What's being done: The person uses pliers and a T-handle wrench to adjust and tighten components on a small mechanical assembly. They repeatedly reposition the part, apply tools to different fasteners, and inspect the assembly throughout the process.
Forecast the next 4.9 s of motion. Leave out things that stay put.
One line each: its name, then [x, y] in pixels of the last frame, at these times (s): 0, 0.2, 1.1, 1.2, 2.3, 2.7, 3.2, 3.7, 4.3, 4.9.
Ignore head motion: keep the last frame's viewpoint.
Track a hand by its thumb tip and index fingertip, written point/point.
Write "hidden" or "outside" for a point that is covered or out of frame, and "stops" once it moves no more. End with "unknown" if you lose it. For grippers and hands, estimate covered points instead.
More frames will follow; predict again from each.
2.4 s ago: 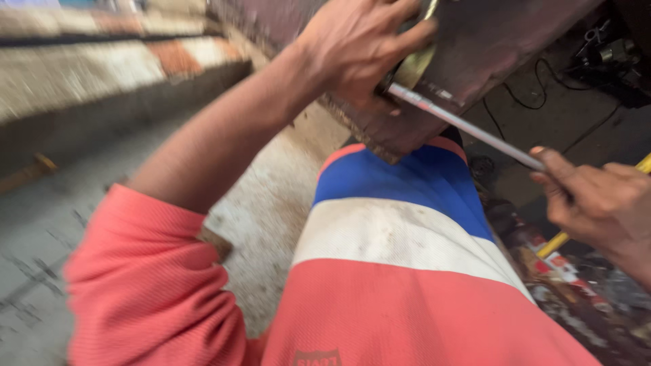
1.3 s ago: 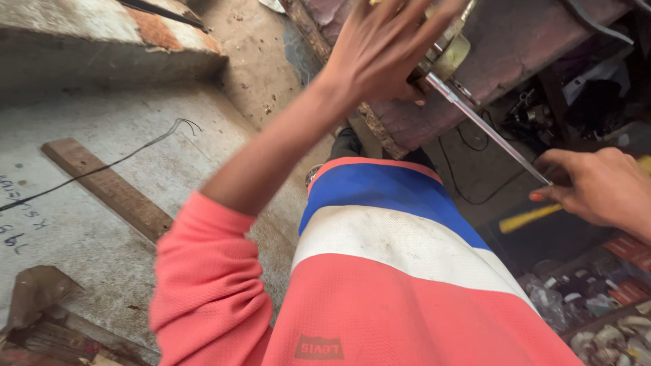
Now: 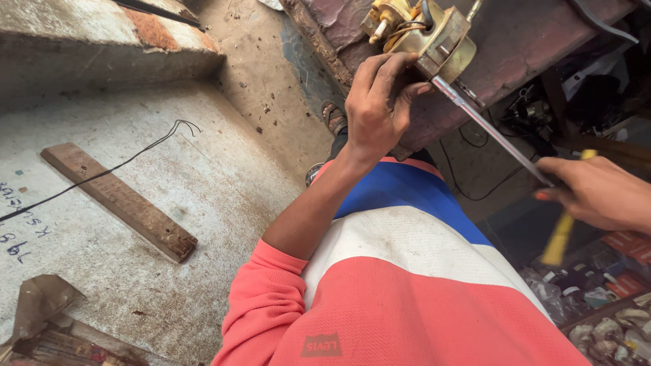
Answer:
yellow T-handle socket wrench: [519, 157] [508, 163] [506, 169] [509, 169] [511, 167] [513, 162] [512, 166] [611, 131] outside [490, 11]
brass-coloured fan motor with yellow gearbox: [432, 39] [431, 38] [435, 37] [436, 37] [451, 37] [452, 39] [450, 37] [445, 35] [456, 30] [444, 30]
right hand: [534, 197]/[532, 179] [531, 206]/[530, 178] [522, 216]/[524, 193] [530, 220]/[534, 204] [529, 206]/[529, 190] [529, 199]/[533, 185] [518, 205]/[526, 189] [632, 164]/[627, 148] [501, 27]/[505, 15] [437, 86]/[452, 75]

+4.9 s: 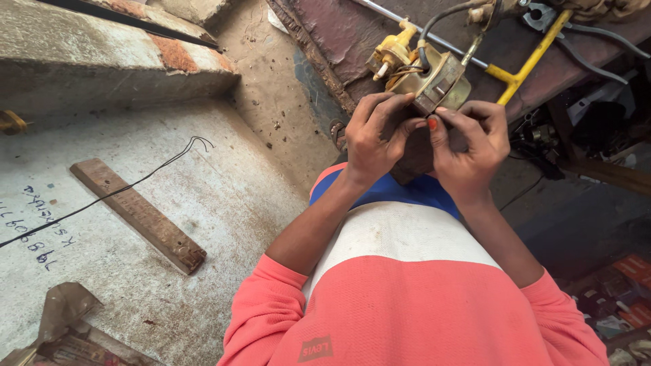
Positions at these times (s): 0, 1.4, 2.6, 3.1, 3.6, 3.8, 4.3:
brass-coloured fan motor with yellow gearbox: [431, 78] [437, 96] [487, 96] stops
small steel bolt: [427, 118] [441, 127] [473, 141] [489, 135] [497, 118] [501, 112] [508, 103]
left hand: [419, 120]/[407, 94] [419, 125]/[410, 95] [453, 148]/[454, 134] [470, 148]/[473, 133] [483, 131]/[485, 113] [485, 127]/[489, 109] [496, 117]/[495, 100]
right hand: [429, 120]/[443, 111] [440, 125]/[456, 119] [488, 150]/[490, 133] [493, 132]/[498, 124] [499, 118]/[512, 109] [507, 105]/[511, 99] [522, 103]/[512, 92]

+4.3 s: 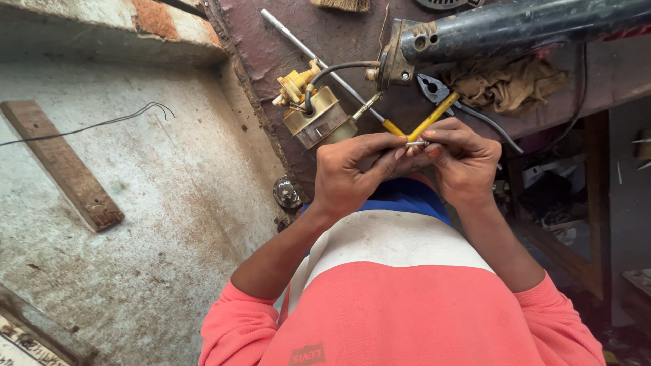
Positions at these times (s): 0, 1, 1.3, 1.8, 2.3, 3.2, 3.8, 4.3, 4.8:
brass-coloured fan motor with yellow gearbox: [318, 116] [318, 116] [318, 116] [318, 116] [318, 116] [256, 132] [324, 92] [329, 105] [287, 123]
left hand: [398, 153]/[401, 137] [405, 157]/[407, 140] [404, 159]/[406, 143] [398, 165]/[411, 151] [291, 148]/[274, 132] [344, 157]/[288, 100] [334, 121]/[291, 86] [315, 106]/[302, 68] [357, 150]/[320, 90]
right hand: [430, 148]/[427, 135] [438, 139]/[423, 147] [441, 146]/[426, 147] [420, 158]/[417, 145] unknown

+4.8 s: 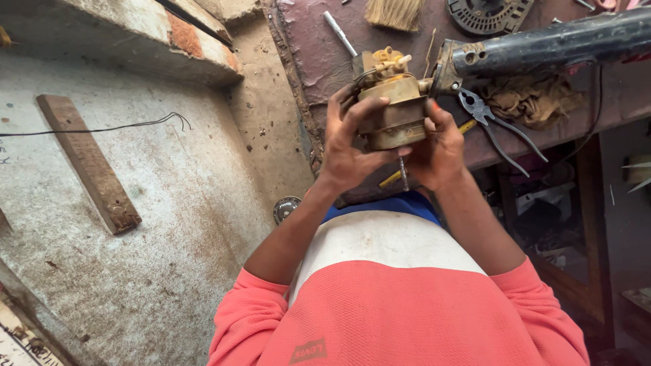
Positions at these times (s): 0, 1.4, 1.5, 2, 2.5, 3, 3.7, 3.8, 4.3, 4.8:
yellow T-handle socket wrench: [387, 94] [432, 249] [424, 251] [427, 241] [452, 223] [469, 219] [456, 219] [450, 220] [473, 212] [453, 228]
brass-coloured fan motor with yellow gearbox: [392, 108] [437, 97] [437, 102] [432, 92] [434, 91] [448, 94] [442, 94] [442, 92] [445, 93] [438, 94]
left hand: [407, 156]/[382, 97] [444, 147]/[460, 95] [441, 145]/[459, 95] [447, 125]/[450, 79] [442, 122]/[456, 70] [450, 126]/[468, 75] [442, 133]/[468, 102] [445, 131]/[468, 102] [446, 139]/[467, 106] [442, 135]/[493, 80]
right hand: [439, 102]/[396, 102] [420, 305]/[422, 288] [412, 303]/[415, 284] [422, 295]/[422, 273] [469, 273]/[442, 263] [496, 269]/[459, 261] [470, 264]/[445, 264] [462, 265]/[438, 264] [460, 252]/[461, 243] [453, 275]/[451, 251]

